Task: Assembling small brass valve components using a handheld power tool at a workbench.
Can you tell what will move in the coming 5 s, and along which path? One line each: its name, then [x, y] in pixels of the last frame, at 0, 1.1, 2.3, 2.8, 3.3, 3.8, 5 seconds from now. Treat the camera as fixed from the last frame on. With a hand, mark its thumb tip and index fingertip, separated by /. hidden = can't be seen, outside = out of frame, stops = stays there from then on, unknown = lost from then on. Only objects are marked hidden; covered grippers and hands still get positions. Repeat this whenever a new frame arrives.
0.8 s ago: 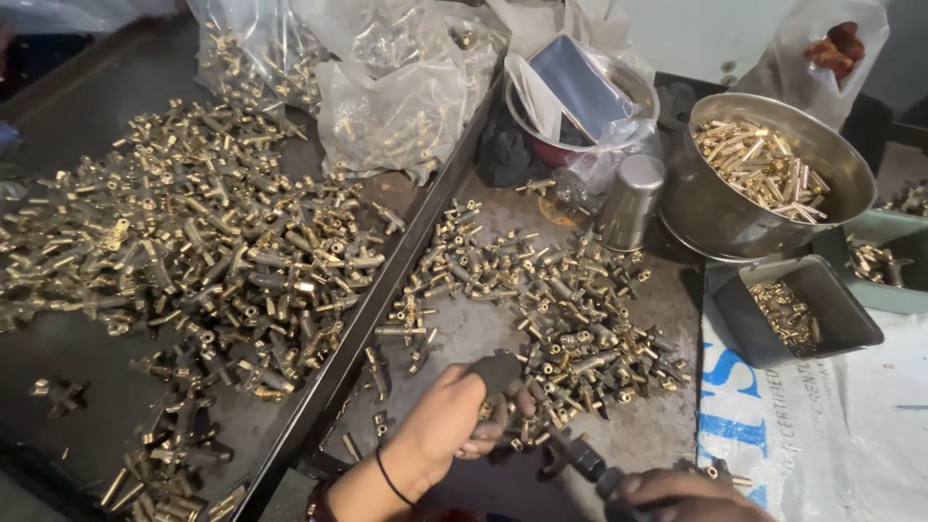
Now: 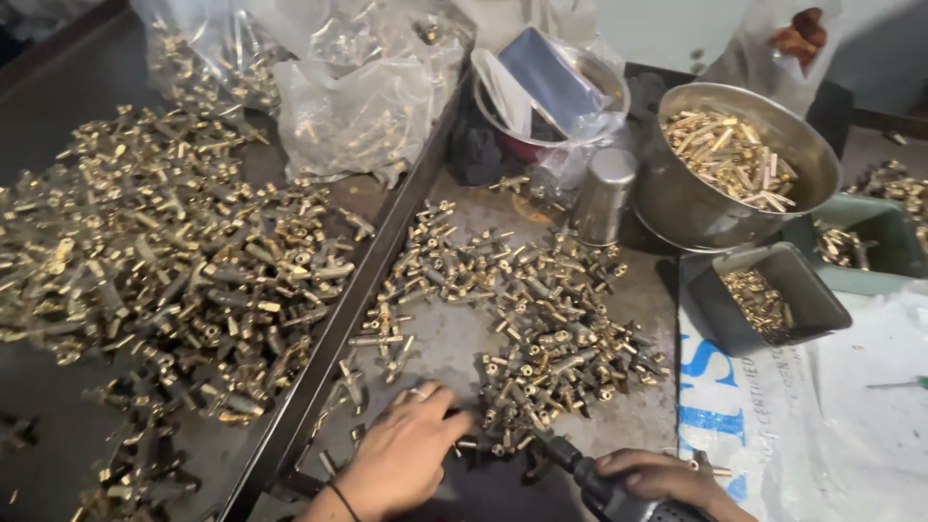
black handheld power tool: [606, 489] [602, 483] [623, 464] [585, 487] [613, 477] [613, 479] [600, 484]
small brass valve: [467, 428] [511, 417] [244, 297] hidden hidden hidden hidden
small brass valve: hidden hidden hidden [456, 398] [507, 415] [505, 423] [505, 424]
left hand: [441, 454]/[472, 431] [512, 367]/[540, 418] [304, 332]/[294, 287] [445, 416]/[456, 378] [503, 372]/[528, 408] [512, 374]/[538, 413] [516, 372]/[547, 408]
right hand: [653, 511]/[633, 487] [704, 512]/[663, 484] [706, 491]/[681, 473] [640, 502]/[623, 488] [688, 496]/[653, 463] [705, 492]/[666, 463] [701, 515]/[666, 492]

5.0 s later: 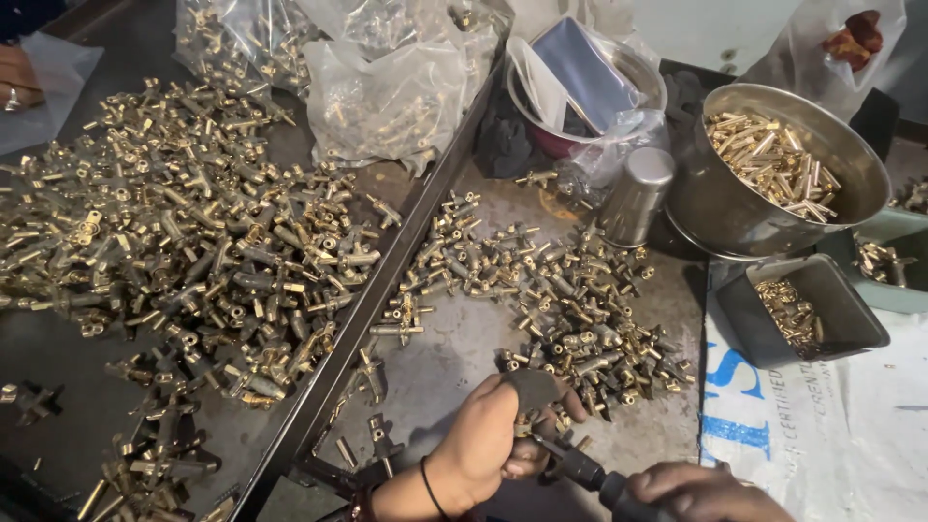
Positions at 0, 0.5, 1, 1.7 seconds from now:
black handheld power tool: [616, 492] hidden hidden [601, 479]
small brass valve: [528, 429] [549, 440] [531, 443] [435, 377]
left hand: [541, 376]/[572, 416] [561, 403]/[576, 440] [535, 395]/[554, 424] [407, 443]/[396, 374]

